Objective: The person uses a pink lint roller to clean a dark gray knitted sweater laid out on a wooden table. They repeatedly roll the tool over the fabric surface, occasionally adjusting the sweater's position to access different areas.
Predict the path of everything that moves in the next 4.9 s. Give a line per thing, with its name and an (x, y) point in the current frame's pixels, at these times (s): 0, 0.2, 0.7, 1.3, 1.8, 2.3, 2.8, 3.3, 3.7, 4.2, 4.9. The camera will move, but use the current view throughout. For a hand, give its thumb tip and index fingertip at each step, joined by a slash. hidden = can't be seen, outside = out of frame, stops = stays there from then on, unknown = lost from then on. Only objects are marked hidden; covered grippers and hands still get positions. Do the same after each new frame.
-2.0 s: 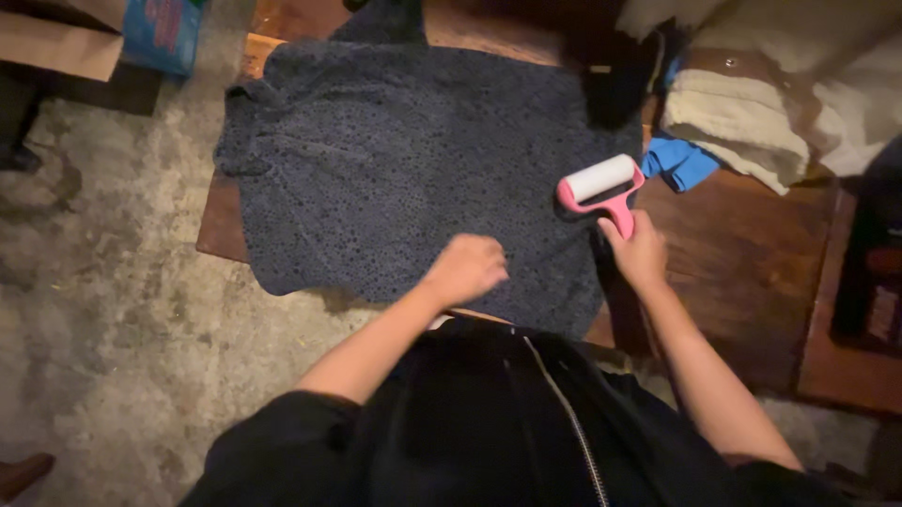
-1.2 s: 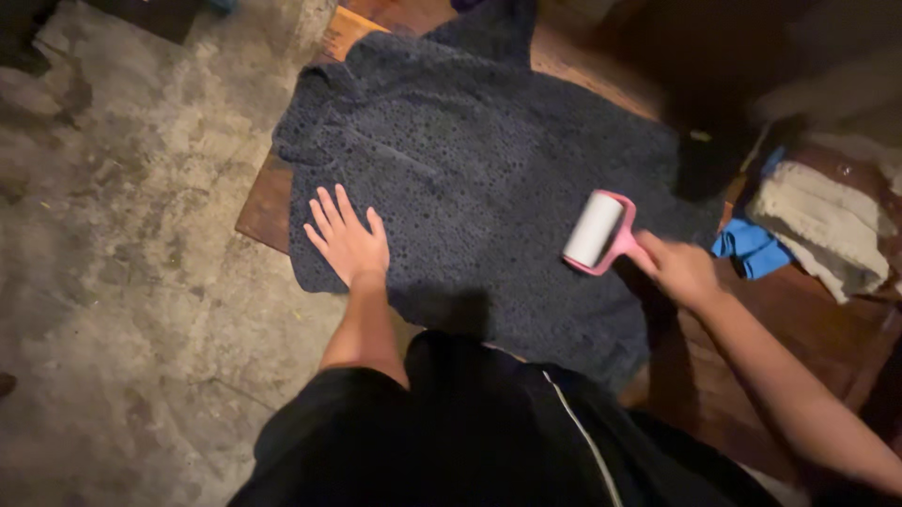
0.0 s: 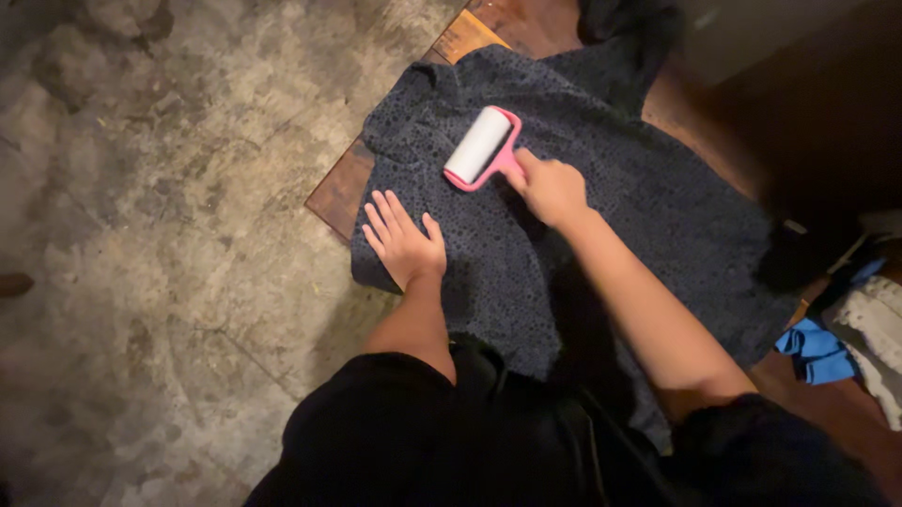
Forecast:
pink lint roller: (488, 152) (530, 175) (574, 185) (685, 264) (512, 160) (706, 288) (574, 246) (558, 253) (520, 251) (384, 215) (395, 218)
dark gray spotted sweater: (564, 239) (564, 239) (564, 239) (564, 239) (564, 239) (564, 239) (564, 239) (564, 239) (564, 239) (562, 207) (550, 213)
right hand: (508, 172)/(525, 171) (554, 190)/(567, 187) (592, 202)/(607, 206) (702, 274)/(709, 299) (528, 172)/(548, 194) (725, 299)/(738, 324) (592, 260)/(603, 268) (572, 266)/(586, 271) (537, 254)/(557, 281) (393, 222)/(419, 226) (400, 223)/(430, 229)

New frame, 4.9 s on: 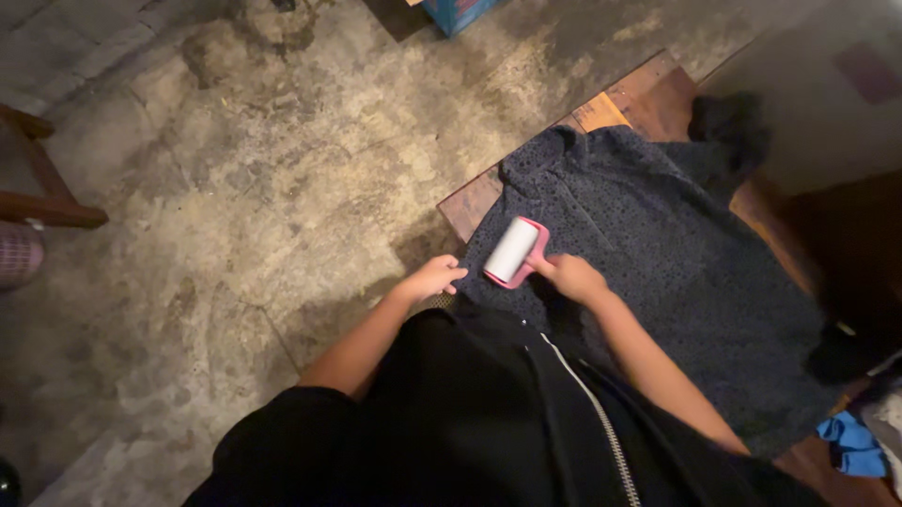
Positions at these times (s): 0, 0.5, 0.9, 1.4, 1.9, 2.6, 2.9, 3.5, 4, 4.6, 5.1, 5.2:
pink lint roller: (520, 255) (630, 352) (527, 254) (615, 337) (634, 365) (653, 397) (617, 392) (693, 444) (675, 456) (680, 467) (651, 467) (720, 484)
dark gray spotted sweater: (651, 293) (637, 297) (641, 293) (633, 297) (637, 305) (639, 307) (642, 337) stops
left hand: (465, 271)/(461, 273) (473, 259)/(465, 257) (468, 258)/(458, 257) (468, 260)/(461, 263) (465, 268)/(459, 267) (457, 283)/(450, 280) (456, 289)/(457, 280) (516, 327)/(518, 301) (515, 327)/(516, 297) (510, 324)/(513, 296) (535, 332)/(524, 285) (536, 330)/(525, 283)
right hand: (529, 260)/(544, 274) (643, 362)/(649, 381) (539, 271)/(550, 286) (630, 345)/(642, 366) (650, 376)/(668, 408) (671, 409)/(677, 434) (633, 409)/(638, 414) (714, 463)/(728, 480) (691, 474)/(719, 498) (695, 491)/(722, 485) (669, 491)/(685, 476) outside

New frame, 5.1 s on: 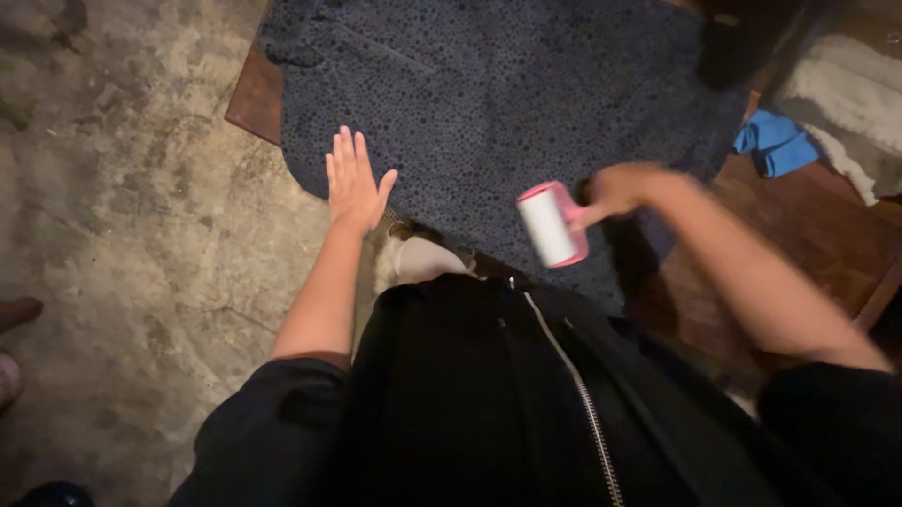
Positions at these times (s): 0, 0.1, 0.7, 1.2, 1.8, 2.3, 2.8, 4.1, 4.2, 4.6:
pink lint roller: (558, 224) (627, 199) (659, 192) (408, 82) (340, 86) (514, 161) (431, 39) outside outside (466, 10)
dark gray spotted sweater: (493, 113) (493, 113) (493, 113) (473, 95) (477, 110) (471, 99) stops
left hand: (394, 172)/(354, 134) (394, 170)/(354, 132) (391, 169)/(354, 130) (249, 109)/(236, 116) (265, 80)/(250, 79) (286, 37)/outside (280, 29)/outside (280, 34)/outside (280, 33)/outside (285, 37)/outside
right hand: (572, 233)/(599, 213) (638, 213)/(680, 199) (683, 198)/(700, 205) (414, 90)/(443, 114) (349, 93)/(380, 104) (512, 163)/(546, 173) (444, 36)/(479, 50) outside outside/(477, 8) (477, 17)/(505, 40)

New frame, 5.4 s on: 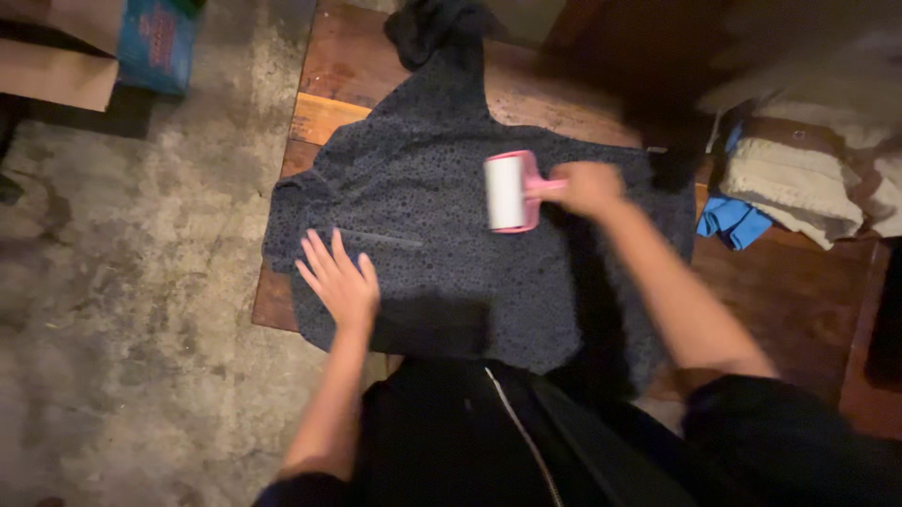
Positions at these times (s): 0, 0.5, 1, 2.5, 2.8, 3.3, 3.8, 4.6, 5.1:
pink lint roller: (517, 192) (690, 193) (479, 233) (475, 304) (659, 302) (572, 322) (751, 338) (700, 309) (700, 309)
dark gray spotted sweater: (486, 246) (486, 246) (486, 246) (486, 246) (486, 246) (486, 246) (486, 246) (459, 239) (447, 302)
left hand: (363, 259)/(333, 234) (383, 270)/(347, 249) (383, 275)/(347, 253) (378, 274)/(348, 252) (376, 273)/(345, 251) (385, 287)/(361, 258) (393, 314)/(379, 284) (272, 311)/(267, 300) (183, 366)/(182, 351)
right hand: (531, 200)/(558, 191) (705, 195)/(736, 199) (493, 241)/(522, 227) (493, 312)/(517, 291) (665, 310)/(696, 309) (584, 329)/(611, 325) (739, 344)/(730, 355) (586, 354)/(597, 346) (663, 374)/(661, 366)

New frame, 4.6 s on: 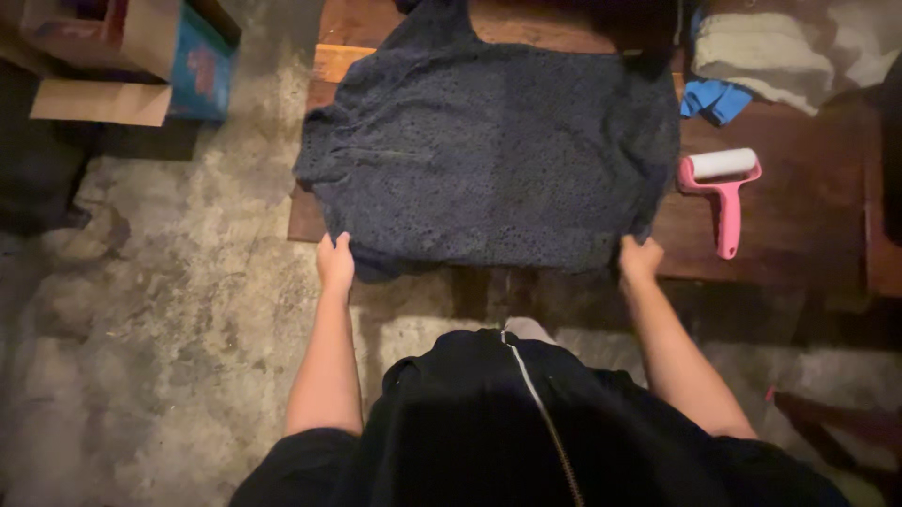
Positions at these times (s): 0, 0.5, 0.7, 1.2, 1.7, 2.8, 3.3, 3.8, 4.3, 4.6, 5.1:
dark gray spotted sweater: (493, 158) (494, 191) (498, 216) (597, 279) (527, 190) (461, 163) (454, 163) (453, 146) (467, 140) (477, 147) (493, 146)
left hand: (345, 235)/(339, 230) (294, 233)/(291, 229) (282, 254)/(288, 248) (287, 303)/(286, 284) (198, 121)/(197, 104) (357, 213)/(308, 190) outside (325, 227)/(307, 205) (362, 242)/(345, 245) (419, 211)/(404, 202) (419, 304)/(406, 299)
right hand: (626, 233)/(635, 228) (696, 207)/(693, 204) (728, 208)/(720, 206) outside (860, 150)/(852, 147) (504, 186)/(523, 146) (515, 195)/(523, 167) (496, 195)/(494, 163) (433, 212)/(419, 178) (390, 195)/(402, 189) (413, 168)/(418, 173)

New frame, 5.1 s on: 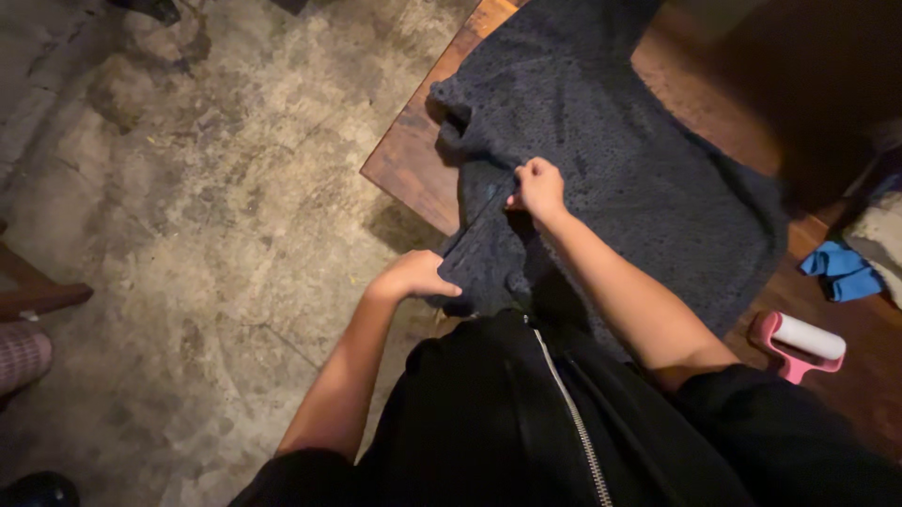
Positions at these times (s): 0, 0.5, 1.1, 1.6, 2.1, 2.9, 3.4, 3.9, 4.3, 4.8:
pink lint roller: (803, 351) (803, 351) (803, 351) (803, 351) (795, 385) (551, 211) (610, 244) (651, 280) (509, 146) (609, 222)
dark gray spotted sweater: (606, 197) (610, 205) (586, 211) (568, 221) (584, 230) stops
left hand: (455, 293)/(444, 279) (422, 321)/(409, 300) (354, 324)/(340, 311) (437, 191)/(419, 170) (494, 216)/(496, 184) (458, 186)/(453, 151) (462, 172)/(448, 153) (449, 171)/(437, 134) (441, 169)/(418, 134) (442, 169)/(420, 134)
right hand: (520, 167)/(522, 176) (557, 160)/(552, 167) (525, 203)/(518, 202) (659, 352)/(681, 338) (749, 400)/(798, 410) (566, 230)/(562, 210) (624, 271)/(624, 247) (659, 305)/(662, 282) (526, 172)/(527, 151) (623, 254)/(626, 229)

